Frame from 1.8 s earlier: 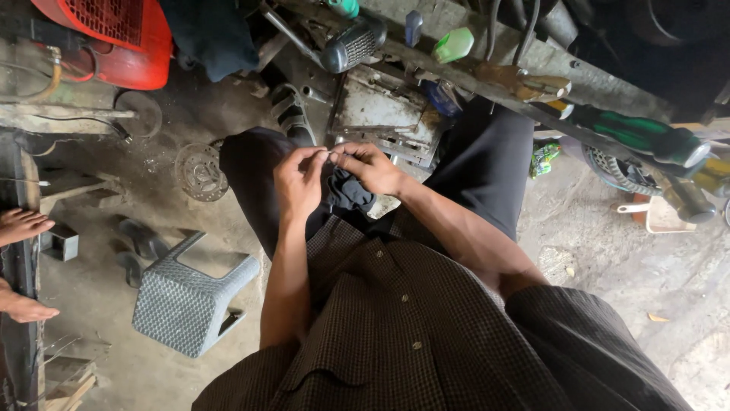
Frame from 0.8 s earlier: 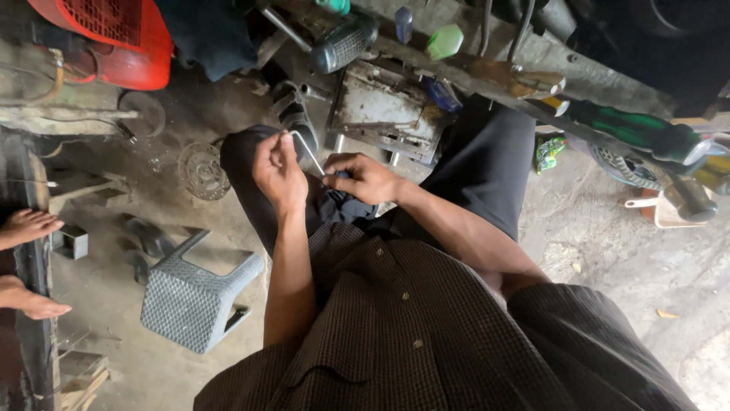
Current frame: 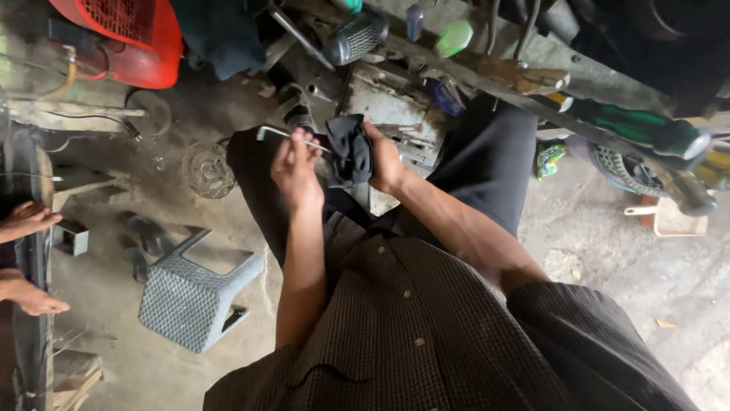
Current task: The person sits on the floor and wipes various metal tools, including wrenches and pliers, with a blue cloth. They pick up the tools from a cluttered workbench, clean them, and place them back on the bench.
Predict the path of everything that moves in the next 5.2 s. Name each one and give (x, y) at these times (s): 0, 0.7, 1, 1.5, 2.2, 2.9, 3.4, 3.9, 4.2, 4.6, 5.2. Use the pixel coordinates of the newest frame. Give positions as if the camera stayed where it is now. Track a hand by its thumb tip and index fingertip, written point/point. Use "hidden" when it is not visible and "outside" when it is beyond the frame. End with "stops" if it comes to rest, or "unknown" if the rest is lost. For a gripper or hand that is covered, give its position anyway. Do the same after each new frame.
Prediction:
blue and black cloth: (348, 151) (347, 183) (358, 130) (353, 165) (340, 183) (362, 141) (380, 121) (346, 164) (337, 167) (365, 128) (349, 149)
single silver hex key: (291, 137) (226, 135) (322, 157) (328, 171) (315, 155) (345, 179) (320, 162) (327, 181) (332, 192) (334, 163) hidden
left hand: (296, 138)/(302, 133) (229, 137)/(241, 134) (317, 159)/(317, 156) (322, 171)/(322, 167) (319, 136)/(311, 141) (338, 164)/(350, 175) (315, 164)/(329, 189) (351, 186)/(354, 197) (334, 192)/(336, 208) (324, 179)/(322, 203) (341, 182)/(346, 186)
right hand: (362, 126)/(338, 133) (342, 177)/(341, 173) (378, 115)/(353, 120) (351, 168)/(350, 158) (342, 198)/(341, 168) (359, 143)/(360, 123) (386, 111)/(371, 113) (350, 173)/(345, 161) (353, 177)/(341, 150) (365, 134)/(360, 126) (343, 165)/(344, 144)

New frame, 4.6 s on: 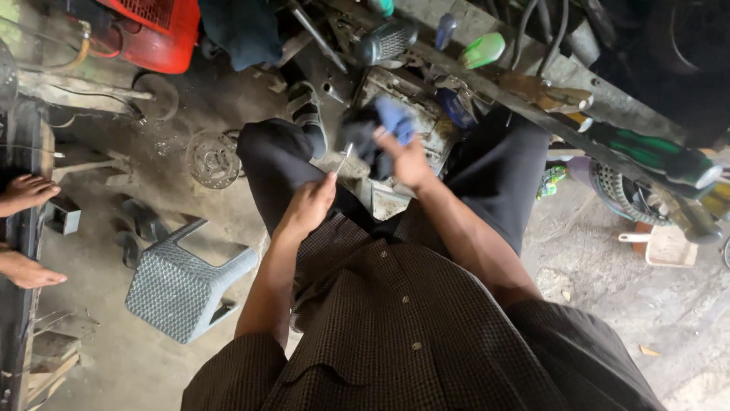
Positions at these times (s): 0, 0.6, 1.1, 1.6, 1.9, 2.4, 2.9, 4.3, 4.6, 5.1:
blue and black cloth: (378, 131) (359, 150) (347, 164) (361, 155) (401, 120) (368, 133) (363, 126) (370, 126) (381, 126) (383, 126)
single silver hex key: (342, 163) hidden hidden (334, 179) hidden hidden hidden (368, 123) hidden hidden
left hand: (331, 178)/(326, 202) (347, 182)/(351, 187) (322, 181)/(315, 183) (335, 180)/(324, 189) (327, 170)/(316, 189) (335, 144)/(350, 140) (340, 159)/(347, 156) (356, 136)/(362, 155) (358, 140)/(368, 158) (359, 138)/(369, 149)
right hand: (377, 137)/(372, 130) (353, 165)/(355, 145) (343, 174)/(344, 156) (360, 152)/(357, 150) (409, 123)/(391, 123) (369, 150)/(357, 144) (357, 138)/(362, 120) (387, 130)/(374, 122) (396, 114)/(378, 118) (399, 113)/(384, 112)

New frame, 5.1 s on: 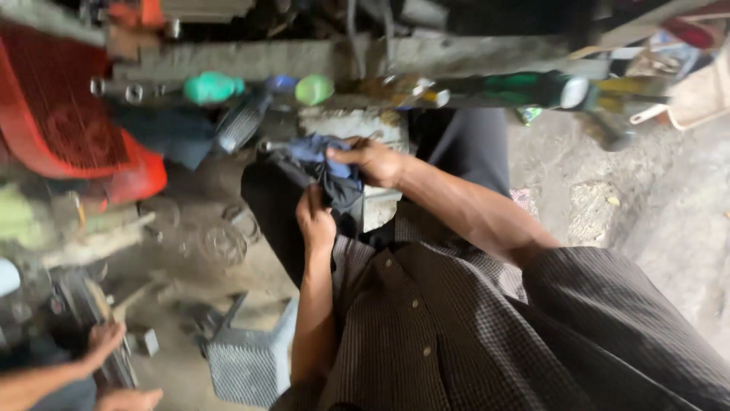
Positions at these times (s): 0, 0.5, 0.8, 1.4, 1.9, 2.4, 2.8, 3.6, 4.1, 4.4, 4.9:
blue and black cloth: (324, 167) (337, 163) (337, 168) (340, 169) (328, 173) (331, 162) (326, 180) (331, 190) (333, 188) (332, 183) (327, 173)
single silver hex key: hidden hidden hidden (330, 176) (325, 170) (319, 164) (315, 159) (317, 194) (320, 188) stops
left hand: (315, 183)/(331, 187) (318, 179)/(325, 184) (321, 180)/(333, 197) (325, 186)/(331, 194) (318, 190)/(329, 184) (323, 190)/(322, 186) (319, 194)/(320, 189) (314, 189)/(314, 177) (316, 190)/(314, 181) (318, 189)/(315, 185) (323, 191)/(322, 191)
right hand: (330, 150)/(320, 153) (342, 130)/(327, 147) (344, 150)/(325, 151) (344, 152)/(334, 151) (325, 164)/(323, 168) (332, 144)/(325, 150) (318, 175)/(314, 174) (323, 205)/(321, 201) (329, 197)/(325, 193) (327, 192)/(325, 189) (326, 193)/(322, 184)

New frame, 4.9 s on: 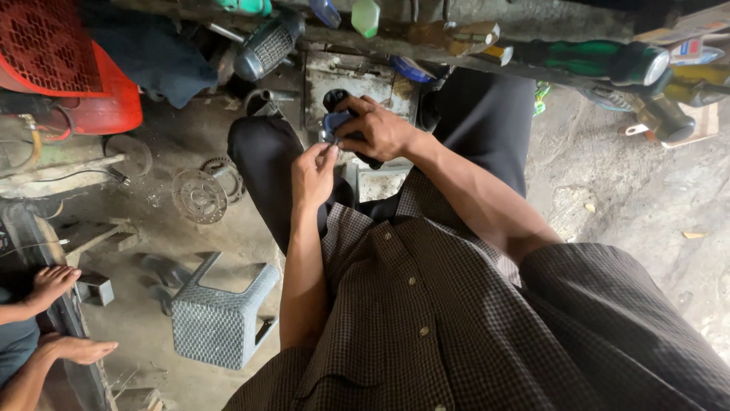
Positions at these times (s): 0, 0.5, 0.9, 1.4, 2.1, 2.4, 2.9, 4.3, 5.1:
blue and black cloth: (344, 128) (346, 127) (344, 139) (328, 138) (366, 152) (352, 148) (385, 138) outside outside
single silver hex key: (333, 144) (313, 140) (303, 132) (292, 130) (332, 130) (322, 129) (306, 128) (157, 78) outside
left hand: (335, 148)/(332, 149) (285, 145)/(291, 145) (307, 137)/(311, 128) (297, 131)/(307, 135) (318, 146)/(319, 134) (325, 151)/(322, 130) (306, 136)/(313, 135) (171, 108)/(159, 88) (192, 104)/(186, 98)
right hand: (341, 149)/(337, 139) (342, 151)/(340, 143) (338, 152)/(332, 149) (340, 165)/(332, 158) (350, 131)/(341, 127) (339, 118)/(336, 128) (402, 116)/(389, 123) (163, 42)/(162, 41) outside

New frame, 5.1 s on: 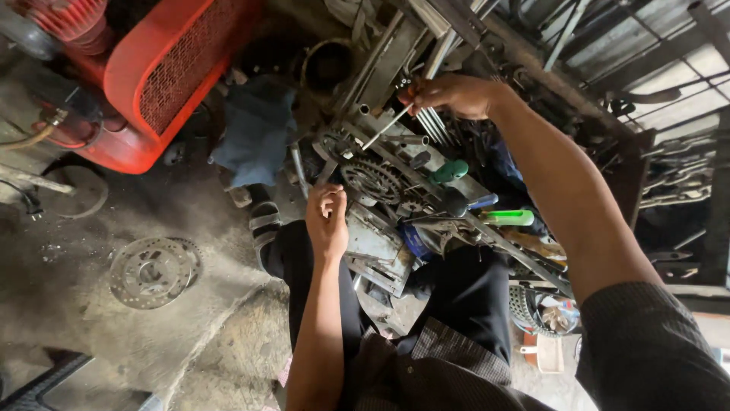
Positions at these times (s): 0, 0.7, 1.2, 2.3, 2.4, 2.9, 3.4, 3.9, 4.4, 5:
single silver hex key: (389, 126) (492, 119) (608, 366) (540, 303) (540, 303) (542, 307) (545, 304) (522, 285) (506, 274) (459, 278)
hex key set in orange holder: (420, 108) (510, 105) (536, 236) (413, 281) (412, 281) (411, 281) (429, 285) (426, 275) (423, 279) (418, 276)
left hand: (342, 195)/(338, 190) (417, 220)/(414, 212) (586, 273)/(575, 228) (434, 276)/(434, 261) (431, 275)/(432, 262) (428, 276)/(430, 262) (432, 273)/(435, 260) (427, 274)/(428, 260) (443, 293)/(439, 282) (429, 281)/(433, 264)
right hand: (418, 102)/(409, 110) (557, 112)/(538, 108) (657, 329)/(640, 311) (576, 314)/(575, 307) (576, 313)/(576, 308) (572, 324)/(580, 314) (568, 322)/(575, 310) (536, 299)/(539, 292) (511, 273)/(511, 267) (491, 295)/(492, 276)

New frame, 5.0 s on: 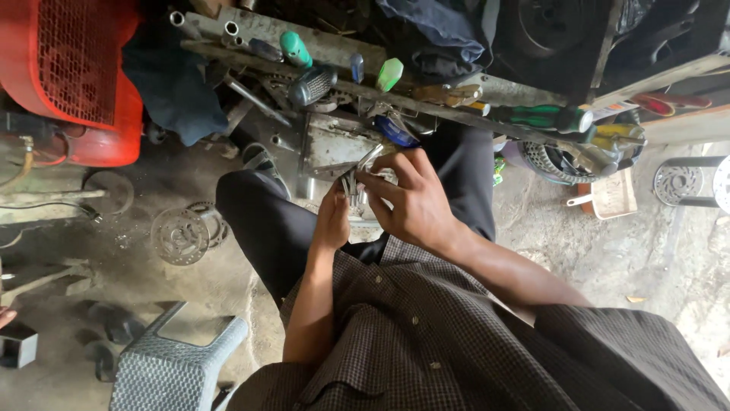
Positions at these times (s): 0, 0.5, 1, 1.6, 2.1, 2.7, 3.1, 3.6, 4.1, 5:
blue and black cloth: (439, 25) (439, 25) outside (341, 160) (349, 151) (319, 168) (338, 181) (344, 180) (342, 176) (348, 192)
hex key set in orange holder: (354, 188) (344, 183) (338, 187) hidden hidden (260, 176) (280, 186) (303, 167) (335, 175) (335, 201)
left hand: (341, 193)/(358, 173) (327, 191)/(352, 175) (316, 188)/(340, 169) (320, 196)/(316, 164) (331, 202)/(318, 186) (314, 188)/(285, 171) (303, 205)/(281, 187) (303, 188)/(290, 172) (338, 189)/(323, 164) (333, 212)/(335, 177)
right hand: (368, 194)/(357, 175) (410, 41)/outside outside (363, 193)/(341, 177) (335, 163)/(343, 155) (327, 190)/(307, 173) (317, 189)/(307, 157) (331, 187)/(322, 167) (329, 200)/(323, 167) (339, 208)/(324, 183)

